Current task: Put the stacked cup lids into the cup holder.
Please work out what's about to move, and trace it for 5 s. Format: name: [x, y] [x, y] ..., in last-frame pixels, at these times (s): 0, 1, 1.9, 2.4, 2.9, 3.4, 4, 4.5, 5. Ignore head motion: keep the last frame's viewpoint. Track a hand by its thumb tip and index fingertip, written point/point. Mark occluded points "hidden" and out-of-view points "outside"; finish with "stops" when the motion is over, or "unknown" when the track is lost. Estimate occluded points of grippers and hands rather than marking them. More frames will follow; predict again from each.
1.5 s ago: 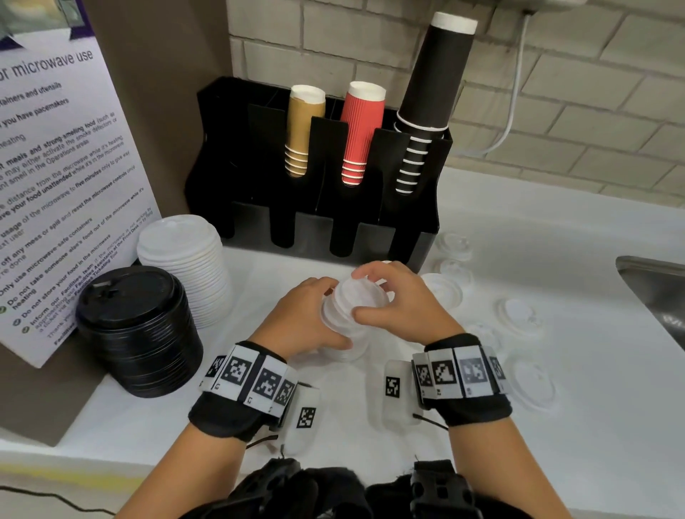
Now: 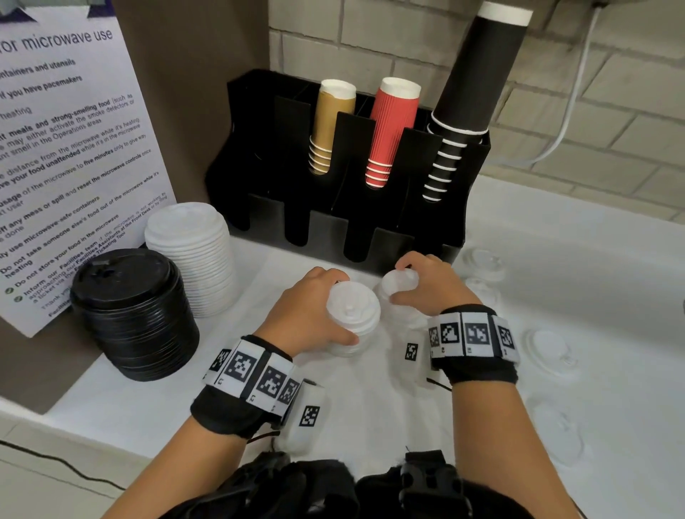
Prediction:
stack of small white lids: [351, 321] [341, 307] [341, 307] [340, 303] [343, 303] [352, 296] stops
small white lid: [399, 282] [362, 267] [365, 241] [359, 273] [349, 283] [355, 280] [356, 287] hidden hidden
small white lid: hidden hidden hidden hidden hidden [403, 295] [393, 292] [370, 269] [356, 277]
left hand: [359, 340]/[350, 283] [376, 309]/[346, 237] [377, 267]/[360, 208] [360, 332]/[345, 240] [348, 326]/[342, 261] [361, 333]/[360, 236] [360, 323]/[353, 285] [361, 324]/[342, 236] [360, 324]/[346, 239]
right hand: [390, 296]/[397, 265] [356, 272]/[364, 242] [377, 248]/[365, 208] [347, 293]/[350, 245] [337, 310]/[336, 263] [401, 271]/[402, 256] [388, 318]/[392, 275] [368, 295]/[365, 249] [357, 291]/[355, 257]

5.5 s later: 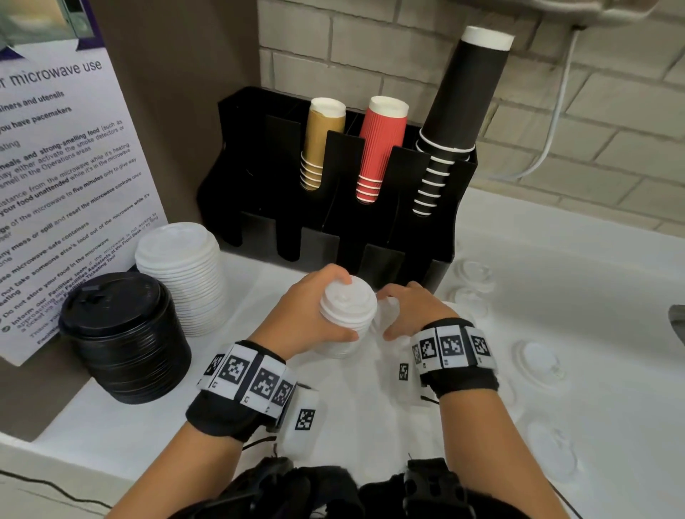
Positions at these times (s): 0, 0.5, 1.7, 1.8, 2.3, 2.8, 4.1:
stack of small white lids: [346, 318] [346, 317] [330, 326] [328, 326] [332, 324] [356, 315] [366, 306]
large white lid: [386, 317] [384, 324] [158, 233] [161, 238] [173, 241] stops
small white lid: hidden hidden hidden hidden hidden [437, 365] [374, 293]
left hand: [358, 335]/[351, 284] [359, 328]/[350, 286] [347, 330]/[327, 304] [344, 331]/[327, 306] [345, 327]/[344, 292] [368, 322]/[363, 287] [379, 331]/[369, 267]
right hand: [387, 339]/[377, 296] [382, 356]/[370, 305] [146, 247]/[145, 223] [152, 253]/[147, 227] [240, 189]/[243, 154] [434, 378]/[442, 331] [364, 319]/[363, 272]

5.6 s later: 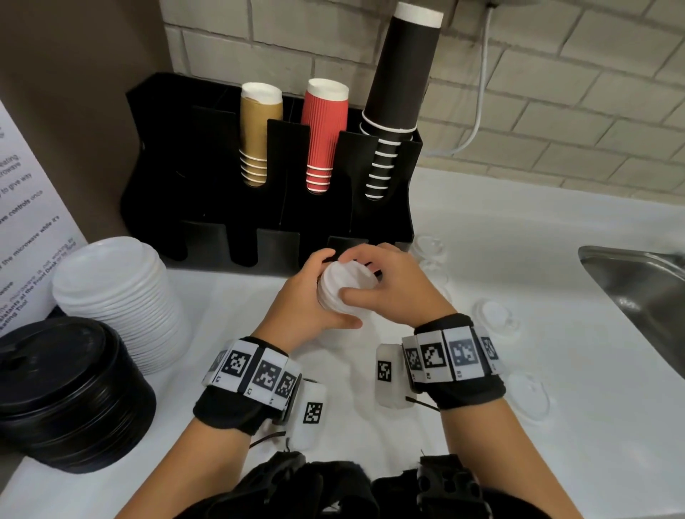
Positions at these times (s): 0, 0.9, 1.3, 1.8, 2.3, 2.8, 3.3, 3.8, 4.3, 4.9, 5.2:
stack of small white lids: [342, 300] [347, 304] [346, 302] [339, 299] [342, 298] [345, 297] [356, 304] [392, 306] [389, 297] [394, 299] [394, 300]
small white lid: hidden [423, 293] [412, 284] [359, 274] [357, 281] [360, 283] [364, 285] [400, 290] hidden hidden hidden
small white lid: hidden hidden hidden hidden hidden hidden [467, 360] [470, 338] [402, 281] stops
left hand: [360, 325]/[337, 250] [365, 321]/[347, 263] [361, 317]/[347, 263] [362, 317]/[344, 262] [364, 317]/[340, 264] [366, 318]/[342, 265] [365, 321]/[356, 271] [406, 320]/[396, 275] [412, 316]/[367, 242] [410, 319]/[393, 264] [414, 315]/[391, 263]
right hand: [339, 294]/[336, 258] [423, 304]/[429, 301] [424, 287]/[428, 282] [346, 288]/[356, 262] [341, 302]/[344, 260] [345, 302]/[339, 264] [469, 355]/[478, 323] [458, 360]/[463, 319] [390, 306]/[394, 263] [440, 297]/[443, 281] [463, 392]/[464, 345]

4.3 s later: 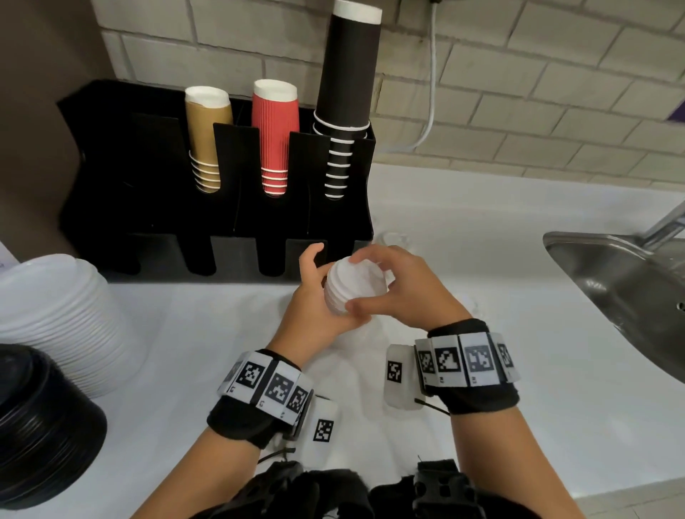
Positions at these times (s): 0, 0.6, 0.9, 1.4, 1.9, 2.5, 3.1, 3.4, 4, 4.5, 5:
small white lid: hidden [420, 365] [430, 361] [420, 307] [359, 279] [361, 280] [360, 279] hidden hidden hidden hidden
small white lid: hidden hidden hidden hidden hidden hidden [459, 339] [376, 273] [358, 276] stops
left hand: [371, 314]/[323, 242] [369, 318]/[349, 263] [372, 313]/[347, 262] [374, 315]/[350, 264] [375, 314]/[328, 241] [376, 317]/[353, 273] [377, 311]/[354, 271] [378, 314]/[352, 263] [376, 309]/[351, 267] [374, 305]/[355, 272] [377, 306]/[344, 246]
right hand: [346, 306]/[349, 262] [399, 293]/[402, 277] [427, 385]/[429, 338] [408, 323]/[418, 284] [352, 293]/[349, 258] [434, 329]/[458, 308] [443, 336]/[455, 315] [371, 277]/[386, 238] [346, 282]/[362, 239] [451, 325]/[451, 297] [451, 308]/[457, 280]

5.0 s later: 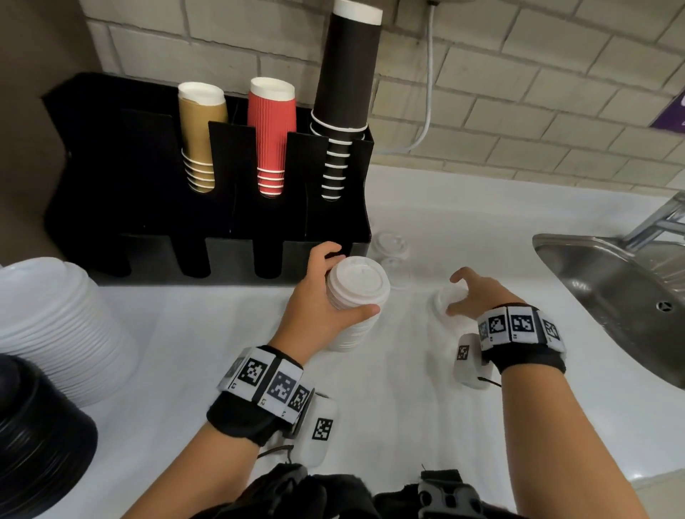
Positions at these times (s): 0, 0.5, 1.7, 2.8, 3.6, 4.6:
small white lid: [452, 300] [371, 274] [365, 276] hidden hidden hidden
small white lid: [394, 269] hidden [388, 265] [360, 276] [356, 272] hidden
small white lid: [390, 245] [390, 245] [390, 245] hidden [387, 238] [369, 267]
left hand: [377, 310]/[344, 249] [376, 311]/[353, 260] [376, 307]/[352, 271] [380, 308]/[345, 244] [381, 296]/[354, 267] [387, 305]/[351, 246]
right hand: [447, 310]/[453, 282] [371, 282]/[368, 254] [382, 285]/[382, 258] [359, 290]/[355, 250] [380, 250]/[391, 225] [373, 282]/[357, 240]

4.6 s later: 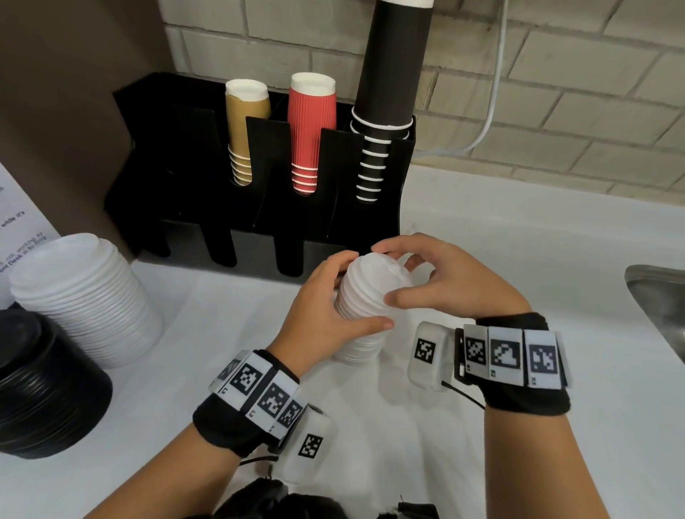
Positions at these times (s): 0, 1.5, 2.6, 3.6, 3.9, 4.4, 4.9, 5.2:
stack of small white lids: [366, 314] [366, 307] [362, 311] [370, 287] [365, 295] [334, 308] hidden hidden
small white lid: hidden hidden [379, 277] [383, 251] [380, 250] hidden hidden hidden
short stack of small white lids: hidden hidden hidden hidden hidden [319, 221] [195, 259] [187, 264]
left hand: [396, 325]/[367, 254] [386, 308]/[372, 274] [391, 321]/[338, 241] [372, 331]/[338, 272] [317, 301]/[300, 271] [250, 221]/[270, 208] [160, 205]/[232, 211] [149, 210]/[228, 213]
right hand: [384, 297]/[372, 249] [398, 242]/[408, 240] [366, 303]/[370, 258] [364, 280]/[365, 233] [361, 285]/[360, 226] [298, 258]/[298, 190] [187, 272]/[170, 214] [167, 297]/[160, 226]

